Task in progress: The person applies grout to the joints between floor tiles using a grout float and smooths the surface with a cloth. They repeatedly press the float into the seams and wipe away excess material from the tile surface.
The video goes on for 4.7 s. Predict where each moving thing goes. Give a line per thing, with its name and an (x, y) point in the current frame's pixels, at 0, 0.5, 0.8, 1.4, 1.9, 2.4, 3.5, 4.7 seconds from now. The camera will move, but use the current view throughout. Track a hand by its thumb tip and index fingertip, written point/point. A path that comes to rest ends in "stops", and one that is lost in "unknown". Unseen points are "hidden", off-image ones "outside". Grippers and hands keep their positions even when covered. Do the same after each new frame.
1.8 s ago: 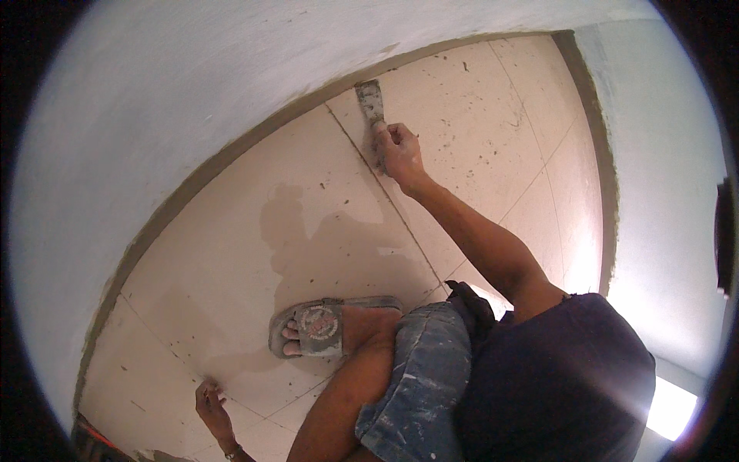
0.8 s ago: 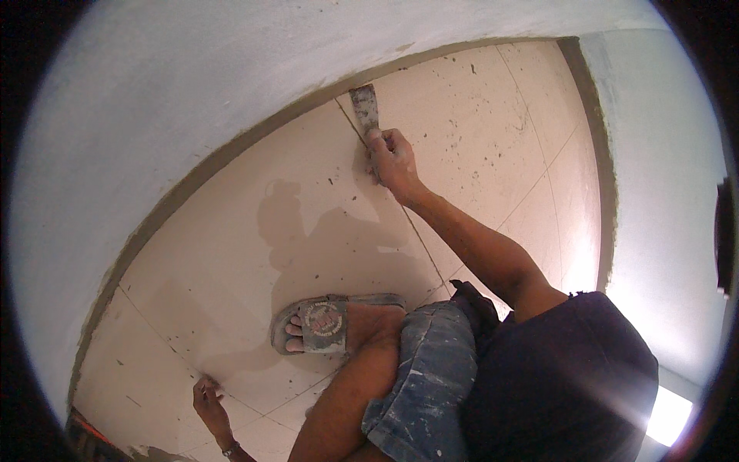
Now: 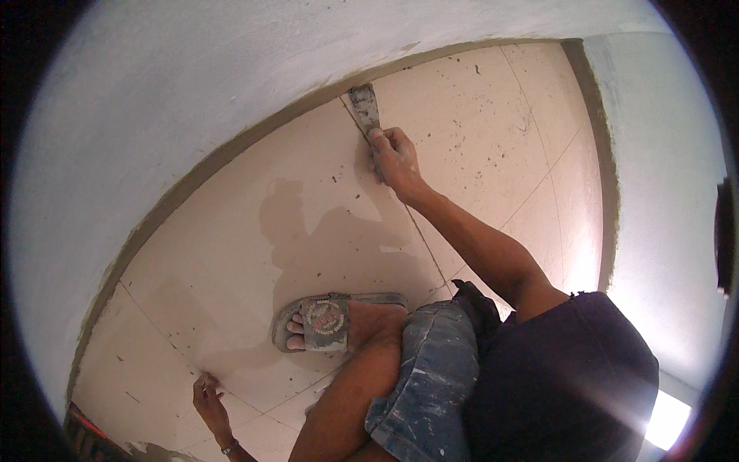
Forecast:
grout-covered putty knife: (372, 128) (313, 201) (259, 344) (236, 375) (233, 372) (226, 372) (140, 430) (191, 410)
left hand: (207, 382)/(207, 374) (220, 365)/(221, 353) (231, 346)/(245, 333) (209, 375)/(217, 368) (207, 373)/(213, 365) (198, 372)/(206, 366) (138, 420)/(141, 415) (171, 408)/(176, 396)
right hand: (375, 132)/(375, 142) (327, 214)/(331, 212) (285, 332)/(278, 323) (344, 127)/(340, 117) (330, 167)/(327, 157) (295, 255)/(289, 246) (452, 242)/(474, 225) (200, 299)/(176, 268)

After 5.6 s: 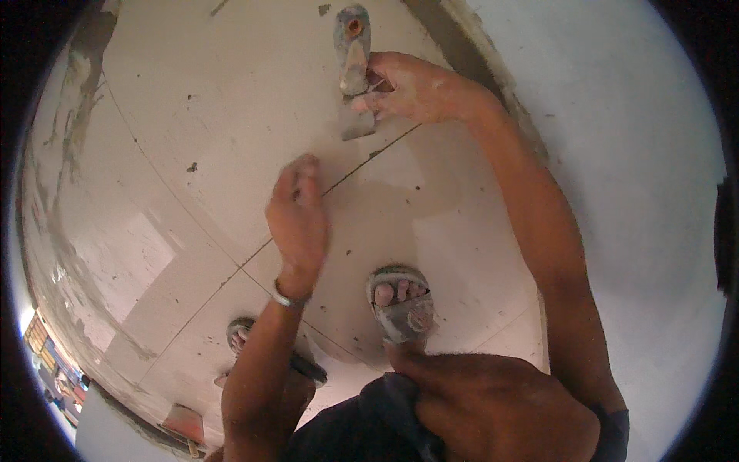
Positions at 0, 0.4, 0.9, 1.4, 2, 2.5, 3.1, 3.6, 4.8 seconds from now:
grout-covered putty knife: (354, 77) (351, 82) (366, 74) (409, 80) (207, 213) (179, 223) (354, 68) (423, 182) (462, 113)
left hand: (314, 173)/(309, 159) (372, 253)/(376, 214) (418, 217)/(423, 179) (240, 281)/(229, 249) (176, 265)/(148, 258) (185, 257)/(152, 247) (331, 224)/(337, 184) (257, 109)/(256, 78) (388, 49)/(376, 87)
right hand: (355, 117)/(349, 92) (354, 122)/(351, 100) (363, 109)/(356, 85) (392, 103)/(391, 87) (230, 229)/(223, 216) (198, 241)/(191, 226) (341, 98)/(343, 72) (396, 183)/(399, 173) (433, 100)/(440, 97)

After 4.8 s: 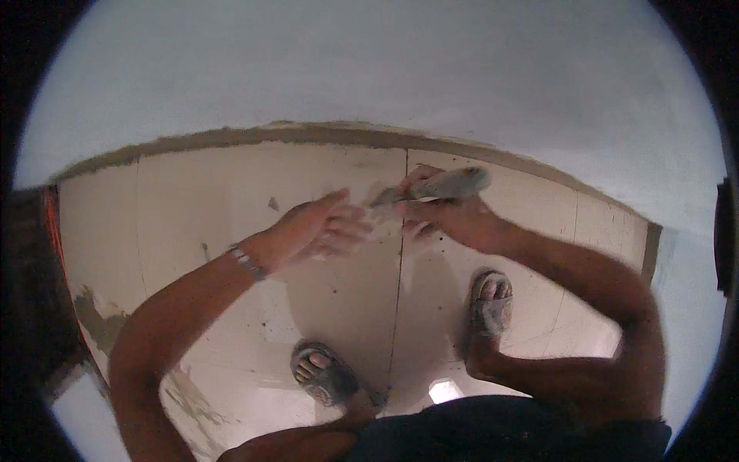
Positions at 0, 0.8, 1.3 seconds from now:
grout-covered putty knife: (425, 191) (370, 221) (373, 200)
left hand: (347, 198)/(362, 217) (370, 178)/(366, 189) (374, 160)/(371, 169)
right hand: (405, 208)/(403, 191) (358, 218)/(370, 197) (364, 190)/(374, 178)

